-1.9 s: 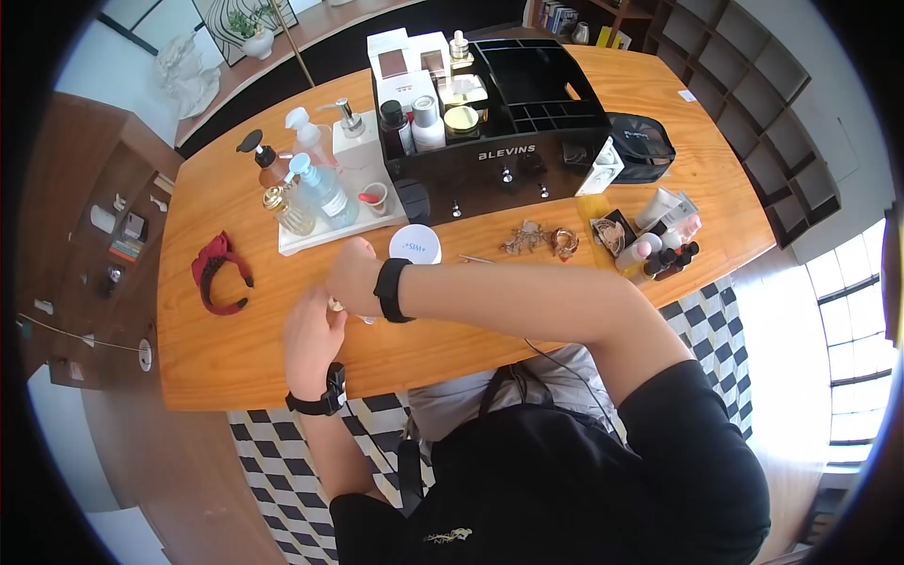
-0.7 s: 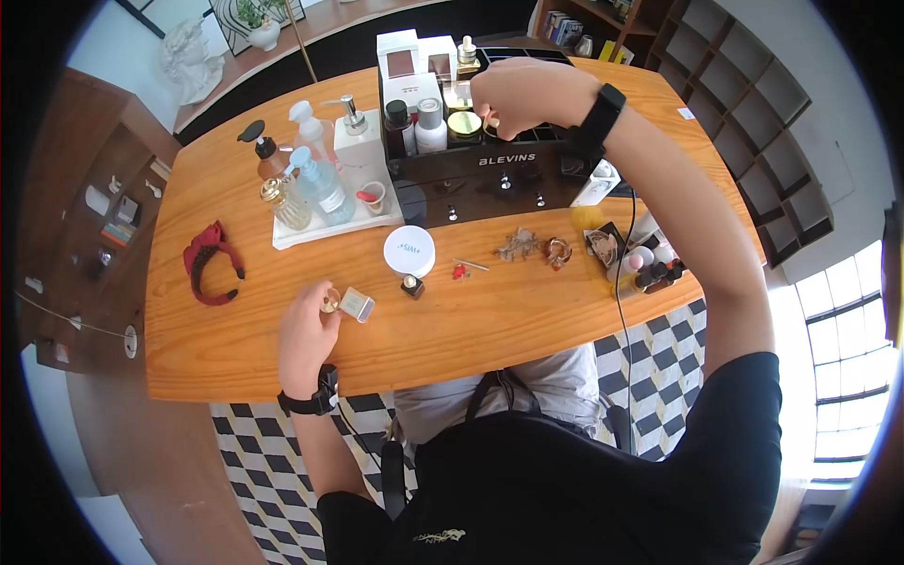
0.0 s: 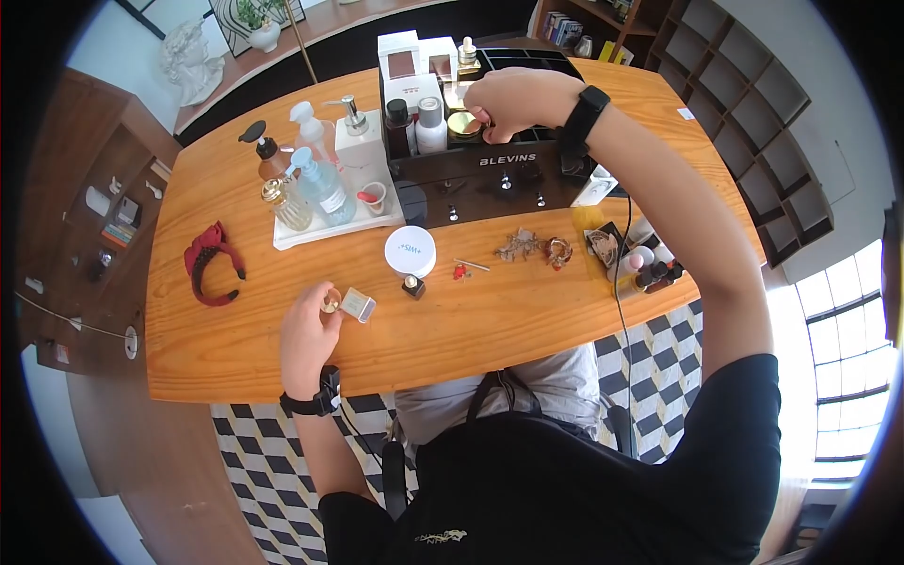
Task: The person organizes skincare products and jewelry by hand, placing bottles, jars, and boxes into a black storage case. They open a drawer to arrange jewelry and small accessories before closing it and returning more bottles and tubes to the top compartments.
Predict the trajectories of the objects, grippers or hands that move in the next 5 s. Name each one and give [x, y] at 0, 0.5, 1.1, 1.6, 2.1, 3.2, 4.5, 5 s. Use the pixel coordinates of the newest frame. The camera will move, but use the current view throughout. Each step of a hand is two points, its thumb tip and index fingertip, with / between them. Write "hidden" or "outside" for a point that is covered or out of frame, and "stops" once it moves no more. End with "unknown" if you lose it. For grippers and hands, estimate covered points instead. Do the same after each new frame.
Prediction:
small dark dropper bottle: [412, 287] [410, 287] [459, 124] [456, 132] hidden hidden [456, 138] [456, 138]
round gold-lidded cream jar: [329, 301] [329, 301] [329, 301] [329, 301] [329, 301] [451, 141] [497, 125] [497, 125]
square beige foundation bottle: [357, 304] [357, 304] [357, 304] [357, 304] [357, 304] [585, 104] [477, 61] [403, 75]
left hand: [336, 311]/[329, 286] [340, 313]/[329, 285] [340, 314]/[329, 287] [338, 316]/[329, 289] [339, 317]/[329, 289] [462, 159]/[457, 115] [370, 301]/[353, 276] [352, 346]/[336, 327]
right hand: [497, 138]/[495, 116] [418, 287]/[417, 273] [460, 109]/[471, 102] [455, 139]/[460, 124] [434, 138]/[443, 121] [587, 127]/[579, 79] [474, 74]/[483, 57] [404, 82]/[404, 66]

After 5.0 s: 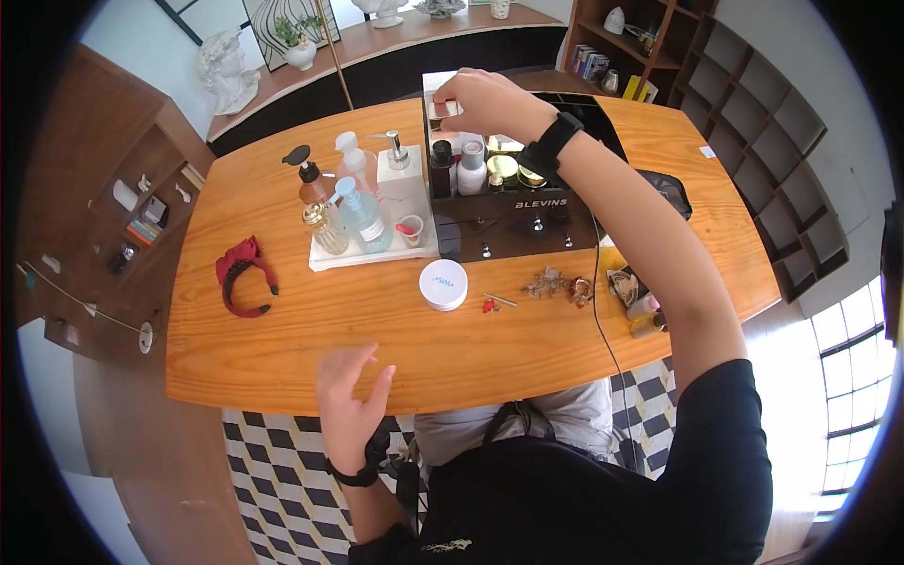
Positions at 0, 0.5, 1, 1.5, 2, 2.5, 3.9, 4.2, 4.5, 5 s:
white squeeze tube: hidden hidden [667, 263] [667, 263] [667, 263] [667, 263] [674, 180] [620, 144] [571, 117] [569, 110]
pale grey-white squeeze tube: hidden hidden [687, 269] [687, 269] [687, 269] [687, 269] [706, 175] [648, 140] [595, 116] [619, 124]
left hand: [387, 369]/[373, 350] [391, 379]/[378, 361] [439, 374]/[432, 354] [478, 373]/[474, 352] [443, 300]/[437, 266] [542, 320]/[555, 282] [687, 161]/[689, 148] unknown
right hand: [447, 123]/[447, 107] [551, 163]/[541, 115] [588, 337]/[594, 316] [557, 348]/[562, 327] [564, 353]/[567, 332] [700, 325]/[705, 317] [722, 153]/[721, 148] unknown

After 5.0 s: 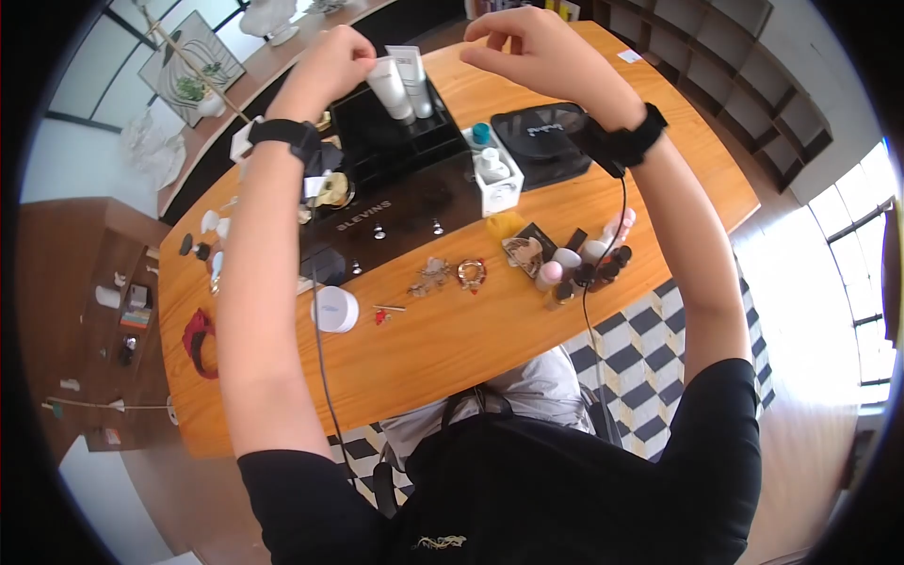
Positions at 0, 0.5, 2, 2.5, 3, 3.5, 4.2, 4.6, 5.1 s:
greyish bottle with black cap: [583, 276] [583, 276] [573, 253] [354, 123] [343, 110] [351, 117] [356, 121] stops
greyish bottle with black cap: [621, 256] [621, 256] [637, 261] [624, 173] [370, 105] [371, 115] [384, 117] [396, 118] [396, 118]
red-amber bottle with black cap: [605, 275] [605, 275] [605, 275] [605, 275] [605, 275] [605, 275] [605, 275] [605, 274] [592, 222]
yellow bottle with black cap: [561, 294] [561, 294] [561, 294] [561, 294] [561, 294] [561, 294] [561, 294] [533, 269] [479, 224]
left hand: [367, 61]/[364, 61] [398, 70]/[389, 42] [582, 255]/[580, 242] [339, 109]/[338, 85] [332, 94]/[331, 79] [340, 102]/[341, 88] [478, 182]/[487, 139] [566, 303]/[563, 290] [564, 304]/[559, 303]
right hand: [470, 53]/[478, 42] [667, 211]/[671, 194] [633, 266]/[638, 255] [621, 160]/[624, 144] [365, 91]/[357, 77] [369, 93]/[365, 86] [661, 227]/[664, 205] [608, 280]/[620, 265] [603, 215]/[598, 195]

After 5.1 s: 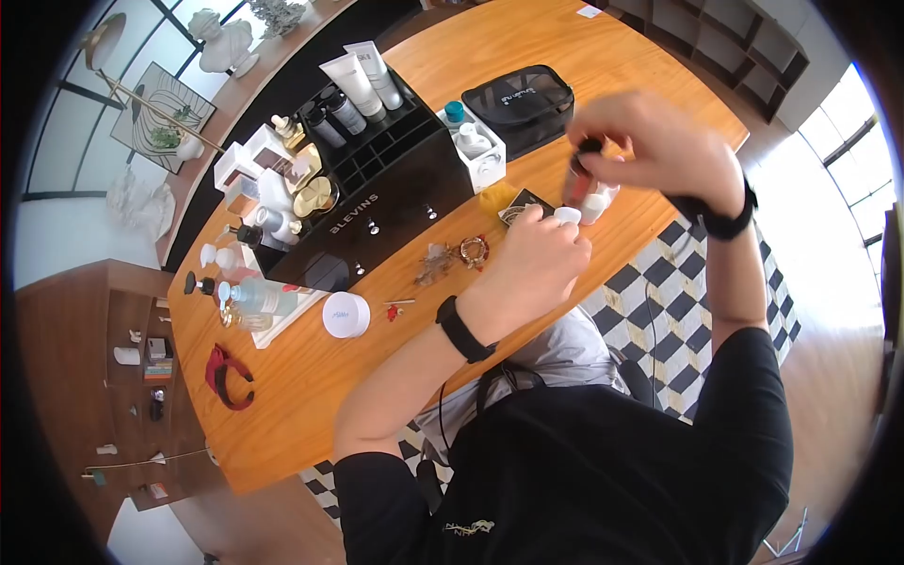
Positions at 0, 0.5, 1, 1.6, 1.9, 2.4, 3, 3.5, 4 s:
red-amber bottle with black cap: [581, 171] [344, 91] [354, 122] stops
yellow bottle with black cap: [463, 193] [367, 145] [327, 133] stops
white bottle with round pink cap: [552, 237] [552, 237] [552, 237] [552, 237] [552, 237] [546, 243] [539, 252] [520, 263] [493, 259]
clear spray bottle with pink nozzle: [609, 183] [609, 183] [609, 183] [609, 183] [609, 183] [609, 183] [614, 184] [613, 203] [612, 205]
left hand: [571, 261]/[566, 261] [340, 137]/[333, 119] [316, 122]/[308, 110] [332, 123]/[325, 86] [529, 236]/[534, 211] [569, 226]/[563, 213] [539, 251]/[534, 246] [521, 267]/[517, 262] [483, 257]/[476, 248]
right hand: [589, 160]/[580, 142] [337, 99]/[332, 83] [344, 110]/[327, 102] [568, 101]/[551, 72] [631, 178]/[625, 159] [608, 204]/[609, 188] [625, 174]/[626, 165] [622, 195]/[619, 182] [616, 163]/[613, 154]

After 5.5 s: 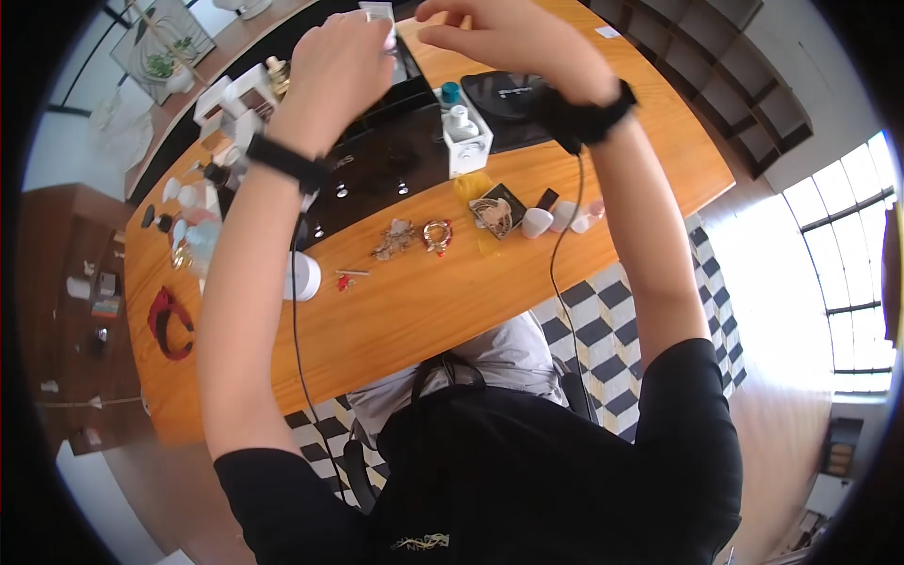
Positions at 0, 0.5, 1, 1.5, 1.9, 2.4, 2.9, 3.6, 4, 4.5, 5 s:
white bottle with round pink cap: [388, 45] [362, 59] stops
clear spray bottle with pink nozzle: [588, 216] [588, 216] [588, 216] [588, 216] [588, 216] [588, 216] [588, 216] [588, 216] [588, 216] [585, 212] [430, 52]
frosted bottle with wide white cap: [537, 222] [546, 220] [546, 225] [517, 235] [503, 252] [493, 250] [370, 67] [376, 70] [370, 79] stops
frosted bottle with wide white cap: [562, 216] [562, 216] [563, 219] [548, 227] [538, 241] [526, 239] [412, 22] [396, 62] stops
left hand: [389, 59]/[387, 33] [537, 226]/[541, 207] [537, 230]/[538, 221] [509, 242]/[508, 234] [494, 262]/[496, 251] [484, 255]/[487, 243] [361, 69]/[363, 42] [366, 79]/[371, 59] [357, 111]/[359, 77] [386, 300]/[380, 291] [337, 315]/[330, 304]
right hand: [426, 33]/[423, 16] [581, 205]/[588, 189] [572, 221]/[567, 210] [561, 226]/[558, 218] [552, 248]/[549, 236] [536, 241]/[530, 224] [422, 22]/outside [397, 64]/[397, 54] [574, 112]/[589, 82] [587, 208]/[600, 195] [473, 32]/[480, 10]

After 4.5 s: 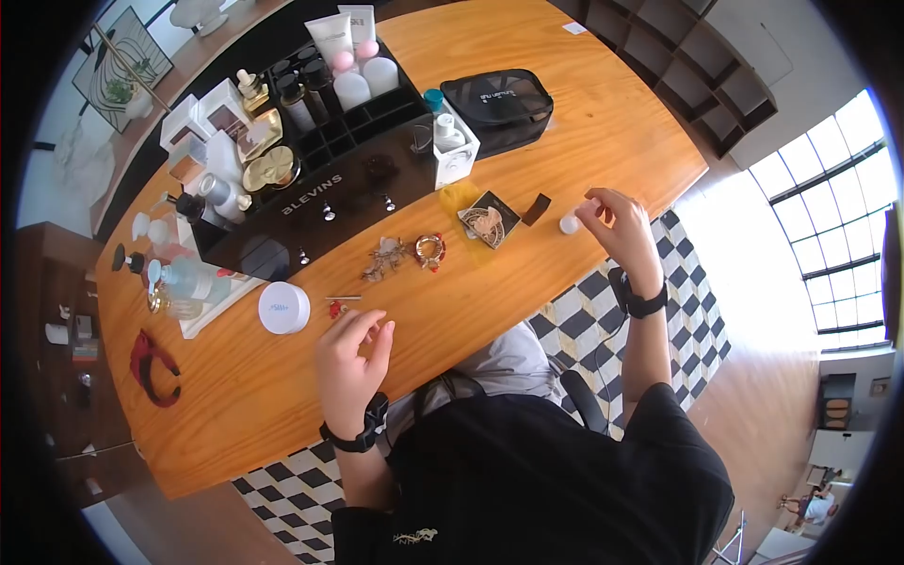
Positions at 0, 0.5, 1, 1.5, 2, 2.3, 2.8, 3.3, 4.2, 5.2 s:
clear spray bottle with pink nozzle: [581, 216] [447, 61] [312, 95] stops
dark rectangular lipstick: [535, 209] [535, 209] [535, 209] [535, 209] [537, 207] [529, 191] [311, 116] [306, 145] hidden hidden
black jewelry drawer: [321, 203] [321, 203] [321, 203] [321, 203] [321, 203] [321, 203] [321, 203] [321, 203] [316, 211] [329, 252]
left hand: [388, 326]/[382, 317] [340, 348]/[330, 338] [320, 376]/[310, 369] [330, 372]/[319, 364] [360, 356]/[349, 346] [357, 360]/[347, 350] [351, 377]/[339, 369] [349, 377]/[339, 369] [329, 331]/[319, 316] [355, 309]/[353, 293]
right hand: [580, 211]/[590, 196] [488, 39]/[490, 15] [307, 81]/[308, 73] [466, 101]/[474, 67] [531, 215]/[546, 194] [525, 192]/[535, 176] [302, 128]/[301, 101] [305, 155]/[307, 126] [326, 249]/[325, 220] [359, 297]/[350, 265]

